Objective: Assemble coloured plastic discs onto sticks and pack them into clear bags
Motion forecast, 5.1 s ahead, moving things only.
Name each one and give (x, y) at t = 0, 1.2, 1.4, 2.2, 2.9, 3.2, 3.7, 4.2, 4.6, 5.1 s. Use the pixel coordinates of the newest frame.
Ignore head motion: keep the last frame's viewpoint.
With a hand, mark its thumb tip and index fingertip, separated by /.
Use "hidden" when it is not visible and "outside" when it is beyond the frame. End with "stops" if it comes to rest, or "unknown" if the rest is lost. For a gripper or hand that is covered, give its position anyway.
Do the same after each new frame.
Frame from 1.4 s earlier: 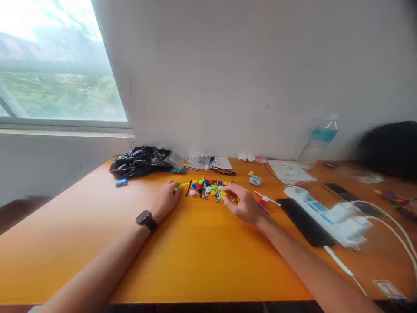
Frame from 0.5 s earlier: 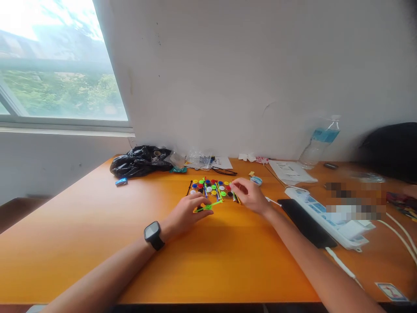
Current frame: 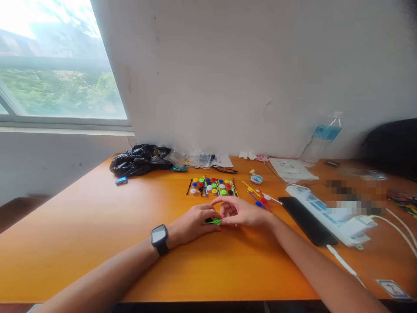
green plastic stick: (213, 223) (214, 222) (217, 220) (248, 181) (248, 188) (248, 189) (250, 191) stops
green plastic disc: (217, 223) (218, 222) (219, 221) (250, 189) hidden hidden hidden (252, 194) stops
black plastic disc: (208, 220) (208, 220) (208, 220) (208, 220) (216, 225) (216, 224) (216, 224) (211, 217) stops
black plastic stick: (189, 187) (189, 187) (189, 187) (189, 187) (189, 187) (189, 187) (183, 186) (196, 187) (214, 202) (211, 210)
left hand: (222, 228)/(222, 223) (213, 228)/(212, 224) (214, 230)/(213, 222) (212, 226)/(210, 217) (217, 221)/(216, 213) (187, 188)/(193, 183) (179, 189)/(183, 189) (195, 190)/(195, 189) (209, 205)/(211, 206) (211, 212)/(215, 213)
right hand: (220, 223)/(211, 206) (220, 224)/(221, 223) (225, 214)/(224, 214) (242, 179)/(246, 181) (246, 189)/(251, 191) (245, 182)/(250, 188) (233, 187)/(237, 192) (211, 223)/(209, 217) (214, 203)/(213, 203) (215, 209)/(217, 213)

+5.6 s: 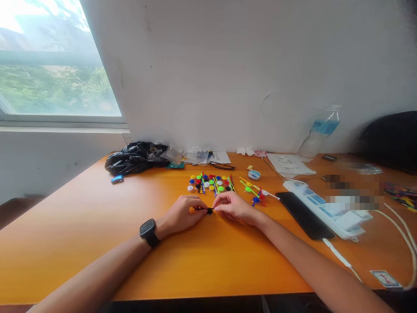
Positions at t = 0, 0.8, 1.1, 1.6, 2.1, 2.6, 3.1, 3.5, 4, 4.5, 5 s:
black plastic stick: (205, 210) (211, 211) (208, 211) (208, 211) (208, 211) (208, 211) (208, 211) (208, 211) (208, 211) (212, 205) (215, 199)
left hand: (207, 211)/(210, 213) (207, 214)/(202, 218) (208, 208)/(206, 208) (198, 193)/(201, 196) (194, 192)/(197, 194) (194, 192)/(196, 194) (189, 184)/(194, 192) (186, 183)/(194, 192) (189, 184)/(195, 193) stops
right hand: (213, 210)/(214, 209) (213, 212)/(215, 211) (213, 200)/(218, 204) (222, 181)/(221, 197) (215, 198)/(216, 202) (214, 203)/(206, 197) (208, 246)/(194, 206) (203, 243)/(190, 208) (201, 242)/(192, 209) (201, 240)/(192, 210) (201, 234)/(194, 211)

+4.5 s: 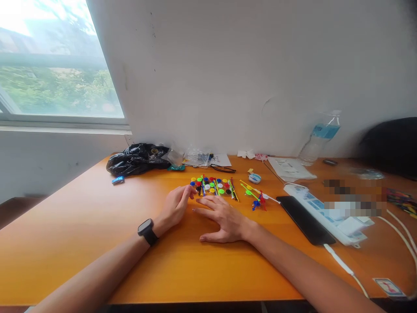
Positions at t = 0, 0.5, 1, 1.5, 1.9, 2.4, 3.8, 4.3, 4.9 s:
black plastic disc: hidden hidden (221, 197) (246, 193) (248, 193) (251, 194) stops
black plastic stick: (214, 207) (217, 202) (220, 197) (244, 193) (246, 193) stops
white plastic stick: (203, 185) (203, 185) (203, 185) (203, 185) (203, 185) (203, 185) (203, 185) (205, 186) (206, 194)
left hand: (191, 186)/(196, 196) (192, 186)/(198, 196) (192, 186)/(197, 197) (193, 187)/(197, 197) (194, 187)/(197, 198) (192, 194)/(193, 186) (203, 202)/(209, 193) (204, 204)/(208, 196) (205, 204)/(210, 197)
right hand: (202, 243)/(193, 212) (202, 237)/(195, 213) (220, 199)/(211, 193) (242, 196)/(243, 195) (243, 191)/(243, 180) (242, 196)/(245, 191) (206, 208)/(205, 196) (205, 210)/(206, 202) (210, 211)/(207, 207)

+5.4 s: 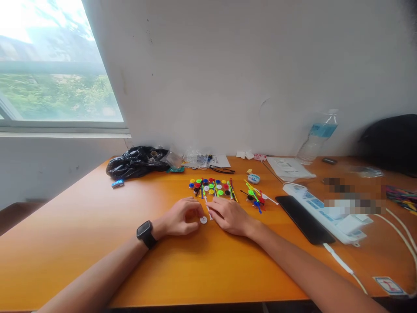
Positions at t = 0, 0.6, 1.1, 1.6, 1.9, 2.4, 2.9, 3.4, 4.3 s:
white plastic stick: (208, 207) (211, 213) (209, 216) (205, 208) (205, 207) (203, 215) (203, 217) stops
left hand: (200, 223)/(203, 221) (203, 224)/(208, 224) (206, 221)/(206, 222) (201, 203)/(201, 213) (202, 209)/(205, 209) (204, 219)/(203, 220) (207, 220)/(204, 222) (206, 220)/(202, 223) (197, 193)/(200, 197)
right hand: (211, 211)/(208, 212) (213, 209)/(211, 212) (214, 209)/(212, 212) (213, 202)/(210, 206) (209, 208)/(209, 211) (210, 218)/(211, 220) (212, 219)/(212, 223) (213, 221)/(214, 222) (212, 198)/(214, 206)

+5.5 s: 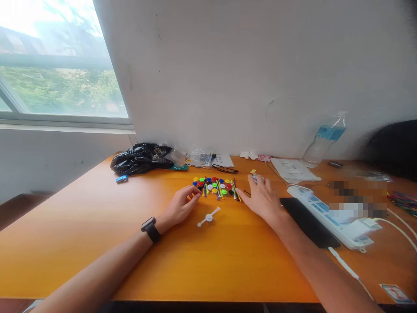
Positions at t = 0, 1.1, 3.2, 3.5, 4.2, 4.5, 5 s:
small clear plastic bag: (202, 160) (202, 160) (201, 159) (199, 154) (224, 193) (228, 213) (230, 216)
left hand: (200, 194)/(202, 196) (193, 187)/(195, 188) (172, 196)/(177, 190) (179, 186)/(181, 178) (231, 221)/(218, 171) (229, 232)/(230, 182) (221, 236)/(227, 187)
right hand: (239, 189)/(248, 178) (256, 185)/(260, 185) (207, 158)/(209, 156) (205, 149)/(206, 150) (233, 192)/(234, 190) (240, 213)/(240, 197) (236, 216)/(237, 182)

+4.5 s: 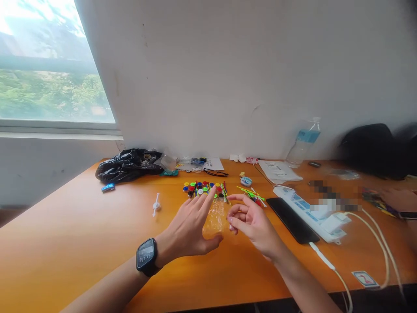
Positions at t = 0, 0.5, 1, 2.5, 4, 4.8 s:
green plastic stick: (249, 193) (249, 193) (249, 193) (255, 201) (221, 211) (214, 222)
green plastic disc: (253, 196) (253, 196) (253, 196) (259, 201) (223, 212) (211, 224)
small clear plastic bag: (216, 217) (219, 220) (221, 220) (214, 219) (213, 221) (209, 224)
left hand: (219, 235)/(219, 186) (212, 240)/(217, 191) (210, 239)/(215, 192) (209, 232)/(212, 201) (215, 232)/(212, 196) (213, 234)/(214, 198)
right hand: (229, 216)/(229, 200) (226, 219)/(227, 185) (230, 222)/(231, 184) (262, 197)/(260, 198) (238, 210)/(229, 214) (226, 216)/(217, 219)

